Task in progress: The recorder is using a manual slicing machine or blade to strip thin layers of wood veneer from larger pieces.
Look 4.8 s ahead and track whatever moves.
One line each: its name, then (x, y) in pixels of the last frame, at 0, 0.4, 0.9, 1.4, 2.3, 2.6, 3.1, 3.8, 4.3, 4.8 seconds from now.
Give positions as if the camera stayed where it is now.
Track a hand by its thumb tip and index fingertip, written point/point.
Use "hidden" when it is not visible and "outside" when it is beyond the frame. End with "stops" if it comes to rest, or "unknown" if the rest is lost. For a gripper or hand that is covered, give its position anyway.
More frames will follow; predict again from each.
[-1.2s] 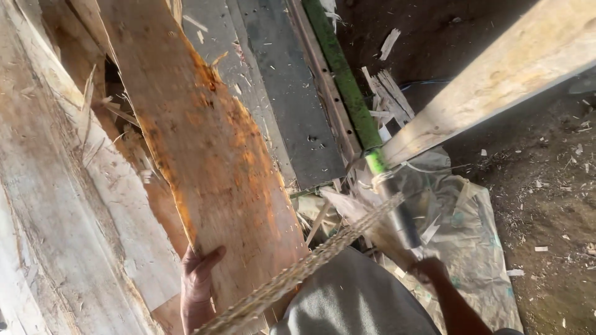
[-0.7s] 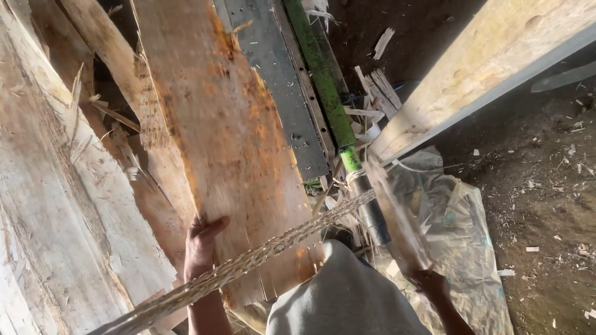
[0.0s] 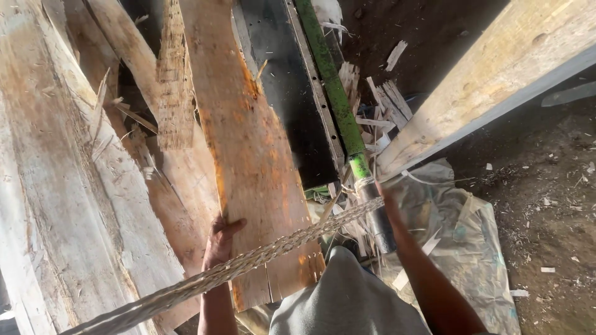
long veneer sheet with orange-stained edge: (247, 149) (265, 140) (287, 127) (289, 127) (167, 162) (165, 164) (145, 172) (117, 169) (163, 191) (173, 159)
green cutter blade lever with metal handle: (333, 98) (333, 98) (326, 80) (306, 64) (316, 76) (319, 76) (311, 78) (310, 75) (312, 81) (313, 86)
left hand: (244, 222)/(241, 205) (253, 201)/(250, 186) (287, 215)/(286, 207) (279, 217)/(281, 209) (179, 191)/(196, 188) (183, 188)/(203, 183) (145, 197)/(150, 195) (17, 254)/(24, 231) (55, 242)/(64, 228) (250, 159)/(253, 160)
right hand: (364, 194)/(375, 187) (365, 241)/(359, 242) (387, 194)/(376, 176) (359, 188)/(360, 166) (369, 206)/(368, 178) (375, 203)/(374, 177) (363, 208)/(363, 183) (364, 205)/(364, 175) (363, 201)/(369, 177) (357, 199)/(369, 180)

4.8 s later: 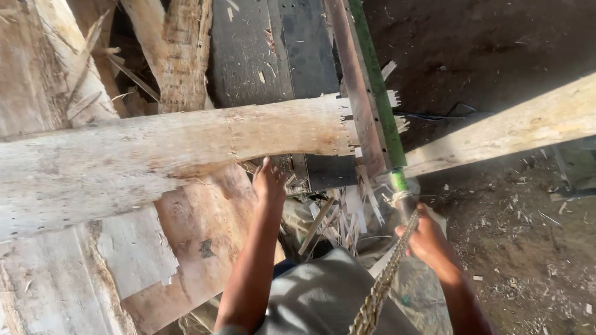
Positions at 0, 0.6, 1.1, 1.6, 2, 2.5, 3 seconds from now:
long veneer sheet with orange-stained edge: (168, 151) (179, 127) (182, 131) (166, 132) (137, 167) (128, 175) (175, 128)
green cutter blade lever with metal handle: (371, 102) (363, 104) (377, 87) (360, 111) (365, 95) stops
left hand: (264, 161)/(262, 161) (284, 125)/(272, 124) (280, 130)/(266, 130) (280, 130)/(267, 128) (274, 188)/(268, 185) (255, 216)/(251, 210) (274, 202)/(272, 193)
right hand: (395, 228)/(405, 208) (390, 224)/(398, 210) (412, 220)/(417, 203) (379, 234)/(389, 206) (388, 237)/(385, 214) (333, 246)/(327, 225) (321, 275)/(323, 247)

